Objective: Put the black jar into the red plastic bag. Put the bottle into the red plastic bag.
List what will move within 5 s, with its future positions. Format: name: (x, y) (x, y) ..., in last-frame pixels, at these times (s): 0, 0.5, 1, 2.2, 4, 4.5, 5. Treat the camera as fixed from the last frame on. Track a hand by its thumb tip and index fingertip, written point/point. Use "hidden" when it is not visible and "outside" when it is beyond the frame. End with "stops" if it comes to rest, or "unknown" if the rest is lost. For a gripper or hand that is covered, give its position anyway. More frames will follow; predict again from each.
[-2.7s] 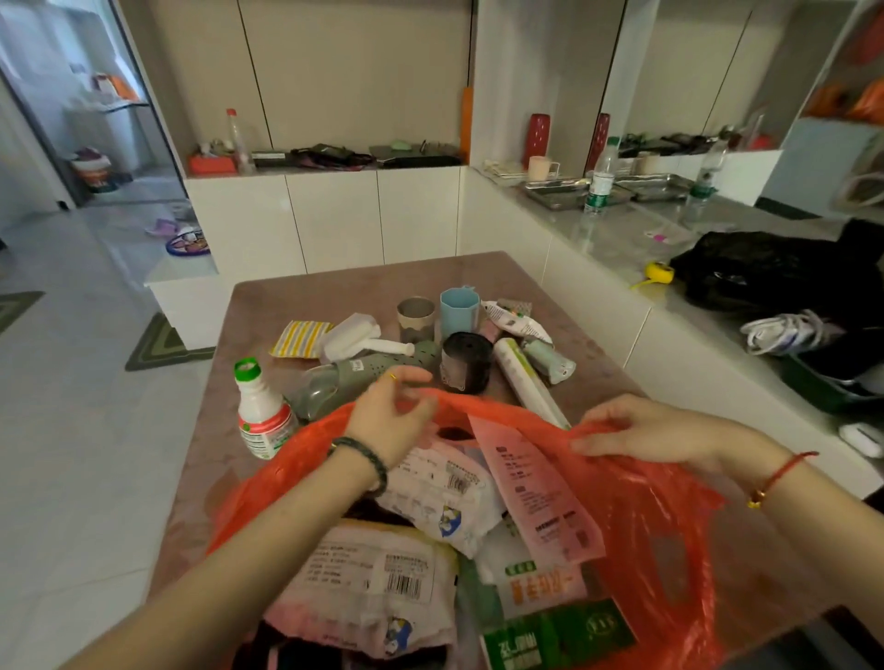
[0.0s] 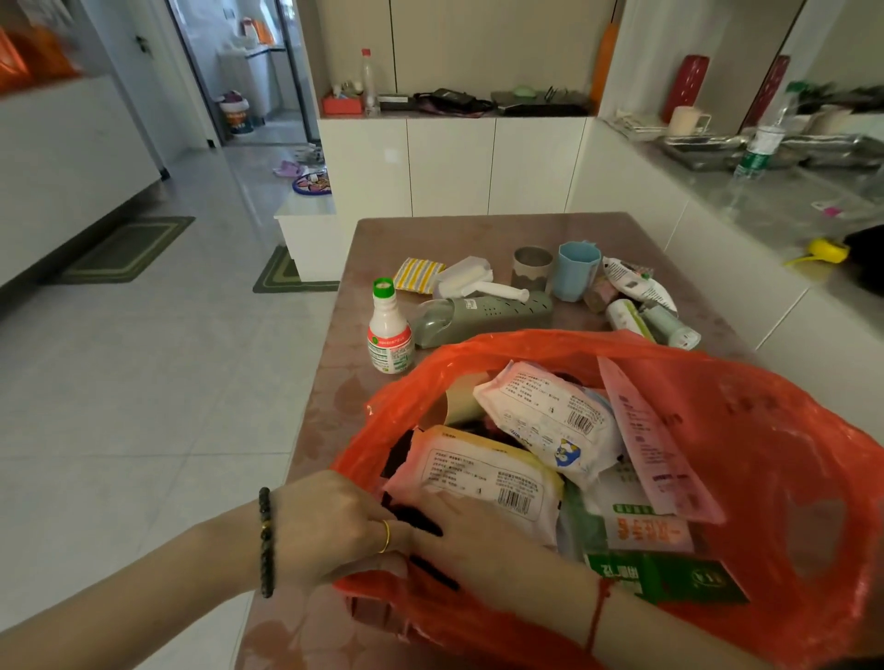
red plastic bag: hidden hidden (570, 432) (570, 432) (498, 425) (484, 433) (474, 438)
black jar: (421, 541) (461, 495) hidden (441, 569) hidden hidden hidden
white bottle with green cap: (389, 332) (389, 332) (389, 332) (538, 355) hidden hidden hidden
right hand: (389, 524)/(372, 479) (451, 554)/(461, 496) (490, 391)/(483, 388) (509, 427)/(519, 315) (798, 181)/(828, 194) unknown

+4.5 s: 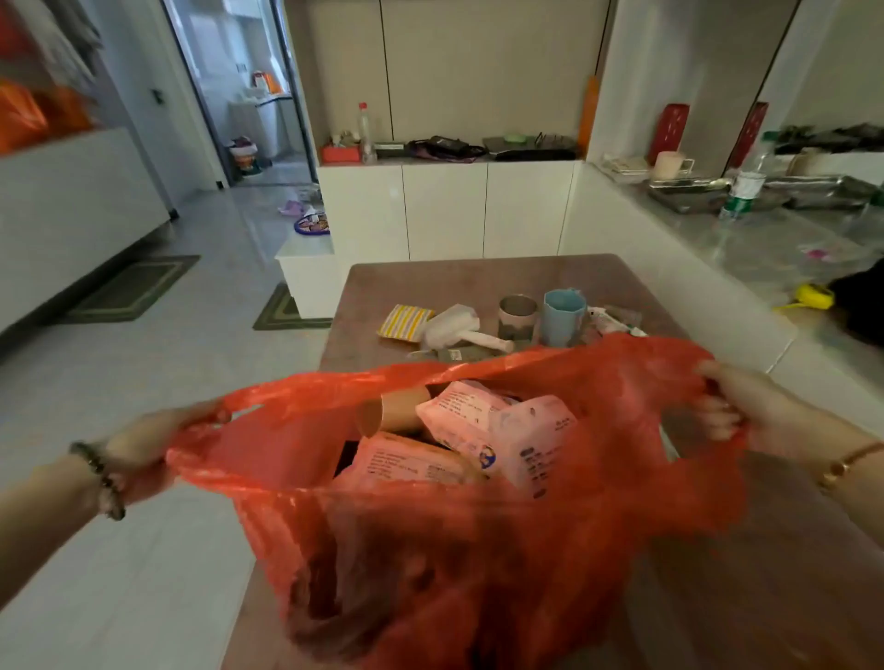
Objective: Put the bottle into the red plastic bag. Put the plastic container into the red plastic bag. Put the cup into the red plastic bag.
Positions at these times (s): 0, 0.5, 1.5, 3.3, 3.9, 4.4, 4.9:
white lint roller in clear plastic case: (457, 330) (457, 330) (442, 265) (493, 555) stops
beige and smoky transparent cup: (517, 318) (517, 318) (517, 318) (517, 318) (521, 314) (508, 314) (434, 394)
light blue cup: (562, 316) (562, 316) (562, 316) (562, 316) (565, 303) (559, 282) (541, 322)

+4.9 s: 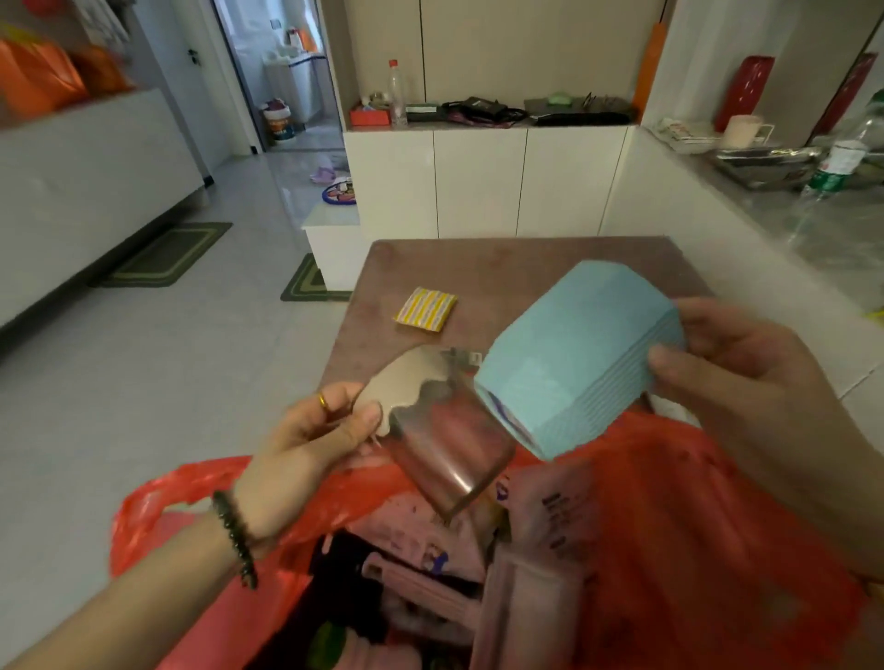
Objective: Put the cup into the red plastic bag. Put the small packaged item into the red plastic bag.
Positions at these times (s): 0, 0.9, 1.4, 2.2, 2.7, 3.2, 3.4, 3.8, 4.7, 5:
beige and smoky transparent cup: (435, 428) (324, 576) (301, 575) hidden hidden hidden hidden hidden hidden hidden
light blue cup: (580, 359) (468, 499) (498, 498) hidden hidden hidden hidden hidden (475, 522) (475, 522)
yellow striped sponge: (425, 309) (425, 309) (425, 309) (425, 309) (431, 311) (491, 271) (548, 258) (520, 268) (461, 300) (456, 369)
gray glitter sponge: (672, 311) (672, 311) (672, 311) (672, 311) (661, 306) (655, 226) (602, 259) (573, 289) (533, 321) (486, 425)
white printed packet: (680, 335) (680, 335) (680, 335) (680, 335) (680, 335) (680, 335) (681, 331) (684, 321) (697, 280) (591, 412)
left hand: (381, 442)/(391, 419) (322, 603)/(291, 620) (304, 567)/(281, 575) (424, 294)/(403, 290) (437, 311)/(401, 307) (506, 269)/(496, 271) (577, 246)/(566, 259) (591, 281)/(556, 284) (551, 303)/(482, 299) (550, 417)/(511, 359)
right hand: (666, 374)/(626, 329) (485, 527)/(508, 554) (556, 551)/(565, 543) (581, 321)/(587, 298) (644, 299)/(670, 309) (650, 222)/(662, 215) (598, 253)/(607, 237) (634, 291)/(639, 274) (724, 247)/(707, 250) (606, 372)/(592, 386)

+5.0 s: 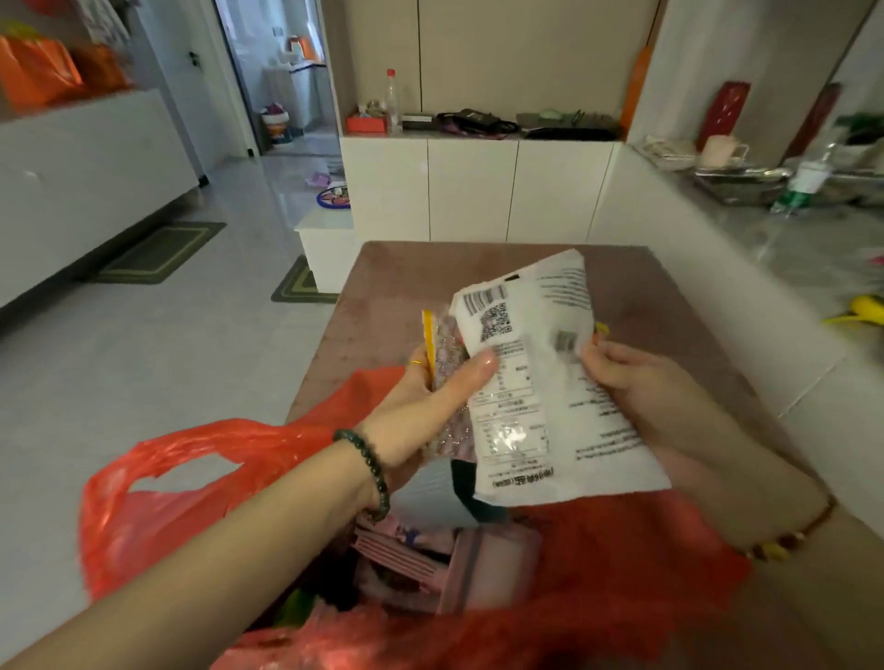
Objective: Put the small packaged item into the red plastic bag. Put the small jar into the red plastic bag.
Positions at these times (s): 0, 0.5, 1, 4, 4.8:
red plastic bag: (442, 566) (442, 566) (423, 567) (445, 555) (472, 515)
yellow striped sponge: (428, 340) (479, 379) (531, 419) (574, 612) (574, 612)
gray glitter sponge: (452, 387) (511, 403) (564, 418) (640, 608) (640, 608)
white printed packet: (550, 384) (401, 386) (609, 504) hidden outside
small toothpick jar with yellow lid: (599, 339) (599, 339) (599, 339) (442, 432) (416, 437)
left hand: (504, 372)/(482, 338) (357, 387)/(380, 356) (604, 529)/(550, 381) (355, 370)/(381, 341) unknown
right hand: (566, 349)/(552, 361) outside/(523, 581) (753, 604)/(721, 575) (412, 478)/(409, 382) unknown

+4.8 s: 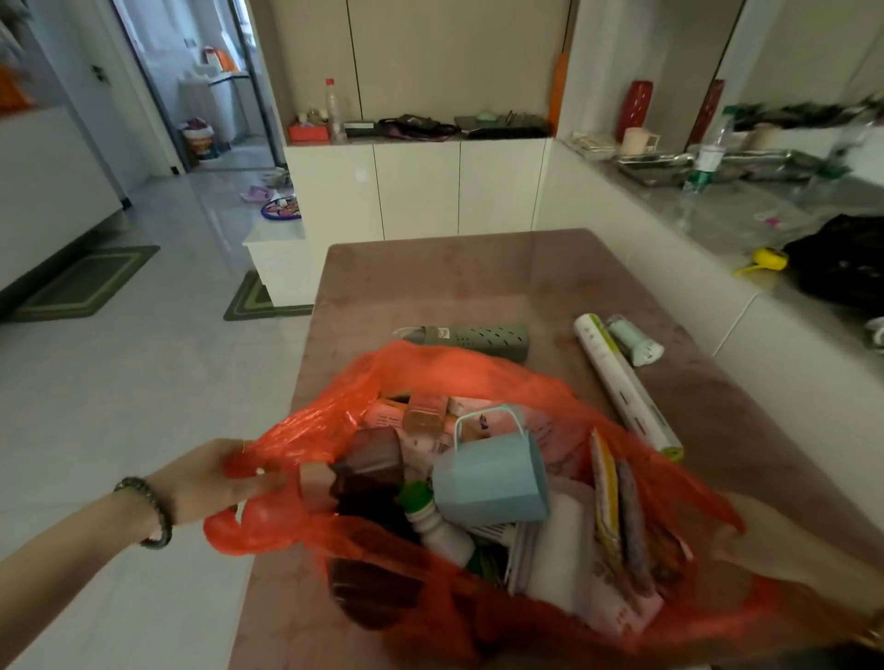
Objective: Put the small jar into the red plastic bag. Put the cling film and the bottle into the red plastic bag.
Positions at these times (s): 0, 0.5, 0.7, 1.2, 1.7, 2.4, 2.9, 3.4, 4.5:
red plastic bag: (477, 473) (492, 441) (478, 403) (464, 440) (451, 424) (451, 424) (451, 424) (451, 424) (475, 445)
pale green cotton swab container: (634, 340) (634, 340) (634, 340) (634, 340) (634, 340) (628, 310) (588, 251) (482, 236) (358, 389)
cling film roll: (627, 385) (627, 385) (627, 385) (627, 385) (627, 385) (627, 385) (653, 294) (693, 153) (424, 298)

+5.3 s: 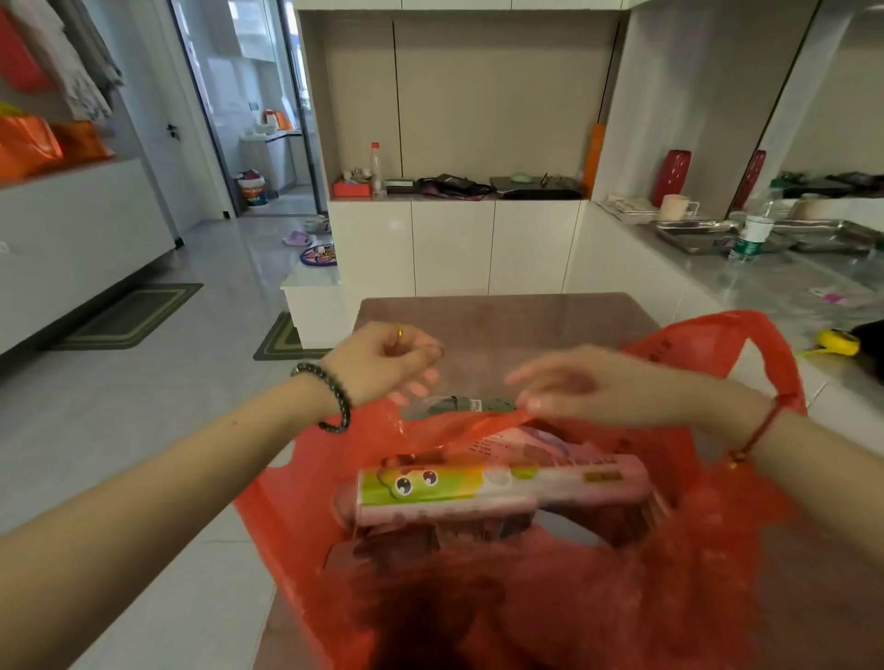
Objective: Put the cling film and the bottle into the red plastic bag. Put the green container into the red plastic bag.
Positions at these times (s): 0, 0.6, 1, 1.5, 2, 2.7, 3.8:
red plastic bag: (511, 532) (511, 532) (511, 532) (511, 532) (511, 532) (521, 543) (522, 516)
green perforated container: (463, 406) (463, 406) (500, 393) (546, 271) (507, 504) (506, 593) (592, 580)
left hand: (437, 350)/(446, 356) (466, 413)/(452, 379) (453, 419)/(451, 380) (434, 351)/(441, 273) (405, 562)/(407, 435) outside/(452, 517) (364, 316)/(393, 311)
right hand: (522, 411)/(497, 386) (541, 403)/(533, 367) (542, 416)/(529, 376) (689, 318)/(635, 240) (689, 640)/(635, 501) (784, 543)/(729, 523) (730, 263)/(767, 311)

